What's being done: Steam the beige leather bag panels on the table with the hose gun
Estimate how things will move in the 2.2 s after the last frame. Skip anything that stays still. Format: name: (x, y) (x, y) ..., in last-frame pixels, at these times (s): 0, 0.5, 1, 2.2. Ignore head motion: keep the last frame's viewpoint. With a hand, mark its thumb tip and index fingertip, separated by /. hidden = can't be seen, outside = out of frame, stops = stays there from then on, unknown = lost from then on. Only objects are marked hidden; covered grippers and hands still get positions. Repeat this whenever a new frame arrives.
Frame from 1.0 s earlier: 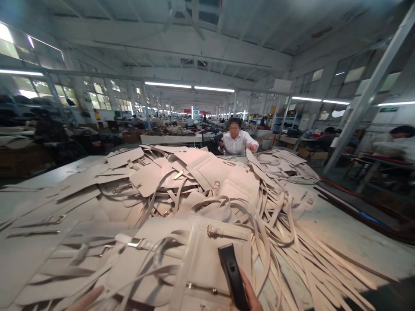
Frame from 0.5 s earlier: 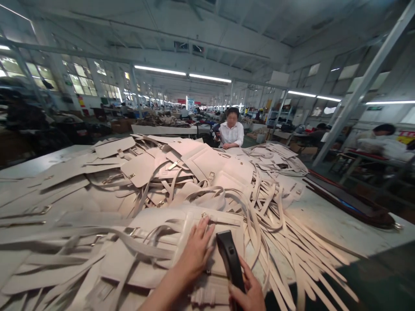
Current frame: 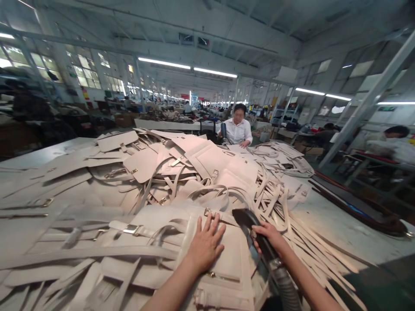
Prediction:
black steam gun with hose: (257, 235) (212, 240) (195, 221) (253, 249)
beige leather bag panel with straps: (182, 249) (182, 249) (182, 249) (174, 230)
left hand: (219, 246)/(226, 227) (224, 272)/(222, 245) (221, 270)/(221, 242) (200, 222)/(202, 208)
right hand: (254, 226)/(254, 227) (208, 238)/(204, 232) (188, 216)/(188, 219) (251, 256)/(250, 238)

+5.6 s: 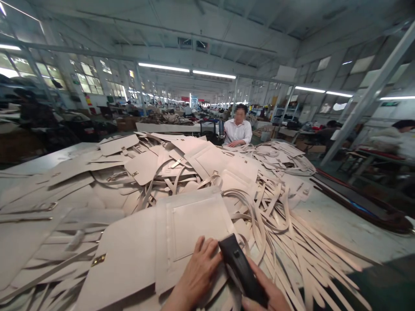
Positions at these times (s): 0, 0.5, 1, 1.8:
black steam gun with hose: (242, 270) (240, 249) (238, 233) (186, 299)
left hand: (217, 265)/(227, 252) (217, 259)/(220, 260) (187, 249)/(195, 243) (159, 249)/(166, 239)
right hand: (248, 296)/(244, 258) (239, 259)/(246, 241) (234, 238)/(240, 217) outside/(188, 281)

